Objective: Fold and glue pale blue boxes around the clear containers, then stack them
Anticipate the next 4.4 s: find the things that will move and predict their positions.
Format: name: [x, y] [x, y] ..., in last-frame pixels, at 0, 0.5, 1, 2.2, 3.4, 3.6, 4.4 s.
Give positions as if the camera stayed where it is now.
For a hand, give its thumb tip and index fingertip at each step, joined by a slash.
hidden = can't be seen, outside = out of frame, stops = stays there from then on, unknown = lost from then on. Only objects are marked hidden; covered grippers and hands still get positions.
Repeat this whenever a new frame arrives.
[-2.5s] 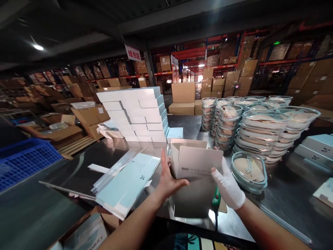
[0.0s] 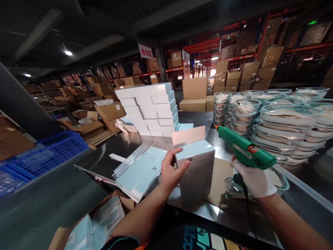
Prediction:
pale blue cardboard box: [195, 170] [158, 160] [165, 165] [195, 176] [216, 172] [210, 183] [199, 182]
green hot glue gun: hidden [209, 160] [214, 171] [223, 198] [223, 198] [223, 198] hidden
clear glass container with lid: [267, 194] [267, 194] [267, 194] [267, 194] [290, 201] [296, 203] hidden
left hand: [189, 159]/[182, 150] [145, 153]/[139, 150] [149, 160]/[146, 153] [188, 175]/[191, 166] [192, 186]/[190, 163] [198, 194]/[194, 170] [187, 190]/[185, 172]

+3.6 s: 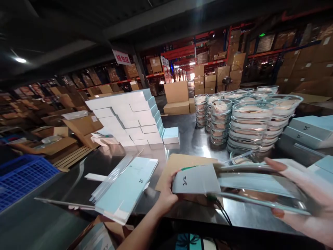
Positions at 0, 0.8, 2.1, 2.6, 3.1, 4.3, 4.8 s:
pale blue cardboard box: [197, 182] [183, 184] [170, 177] [176, 177] [178, 178] [196, 171] [181, 127]
green hot glue gun: [211, 197] hidden hidden hidden hidden [211, 171] [211, 171]
left hand: [186, 196]/[181, 172] [174, 195]/[171, 177] [174, 177]/[170, 169] [175, 175]/[171, 168] [170, 173]/[171, 167] [177, 179]/[170, 160] [174, 129]/[174, 133]
right hand: [257, 199]/[256, 161] [193, 175]/[192, 164] unknown

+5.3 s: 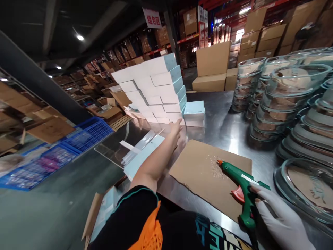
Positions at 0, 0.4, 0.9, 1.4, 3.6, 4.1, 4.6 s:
pale blue cardboard box: [143, 158] [152, 161] [153, 164] [225, 210] outside [200, 238] outside
left hand: [181, 117]/[175, 120] [151, 157]/[143, 152] [148, 143]/[153, 139] [209, 192]/[191, 145] [207, 196]/[201, 170] [196, 182]/[192, 161] [188, 171]/[192, 156]
right hand: [255, 198]/[250, 188] [253, 193]/[248, 184] [243, 184]/[232, 168] [244, 218]/[223, 163] unknown

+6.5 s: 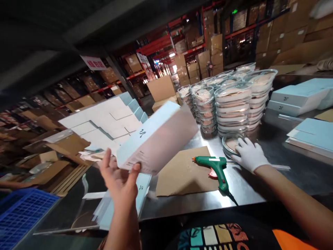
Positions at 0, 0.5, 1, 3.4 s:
pale blue cardboard box: [159, 139] [183, 165] [196, 174] [162, 177]
green hot glue gun: [214, 167] [214, 167] [214, 167] [213, 148]
clear glass container with lid: [235, 146] [231, 155] [194, 174] hidden
left hand: [139, 161]/[109, 148] [180, 182]/[171, 164] [193, 199]/[183, 179] [171, 174]/[167, 166]
right hand: [231, 152]/[232, 149] [248, 146]/[240, 143] [217, 171]/[211, 140] [200, 156]/[204, 158]

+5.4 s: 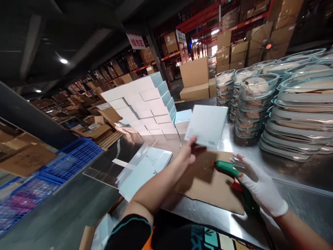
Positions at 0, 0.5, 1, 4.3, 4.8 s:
pale blue cardboard box: [207, 126] [183, 113] [180, 114] stops
pale blue cardboard box: [146, 170] [146, 170] [151, 173] [165, 235] [176, 245]
left hand: [197, 133]/[198, 136] [177, 116]/[178, 119] [149, 169]/[143, 166] [189, 182]/[182, 162] [195, 187]/[186, 168]
right hand: [235, 168]/[234, 154] [232, 179]/[227, 174] [229, 179]/[224, 176] unknown

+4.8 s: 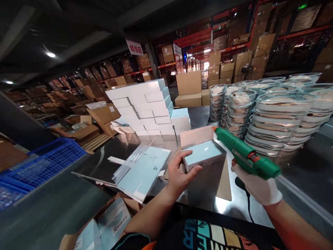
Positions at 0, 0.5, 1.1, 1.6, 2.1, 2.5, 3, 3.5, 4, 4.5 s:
pale blue cardboard box: [204, 169] [204, 173] [210, 174] [211, 175] [212, 182] [157, 118] [185, 122] [207, 125] [263, 104] [229, 150]
green hot glue gun: hidden [232, 173] [250, 162] stops
clear glass container with lid: [278, 103] [278, 103] [278, 103] [278, 103] [278, 103] [281, 104] [282, 106] [275, 107] [302, 108] [281, 123]
left hand: [200, 165]/[192, 153] [189, 156]/[186, 147] [203, 169]/[201, 159] [206, 171]/[208, 163] [206, 185]/[205, 170] [166, 143]/[153, 134] unknown

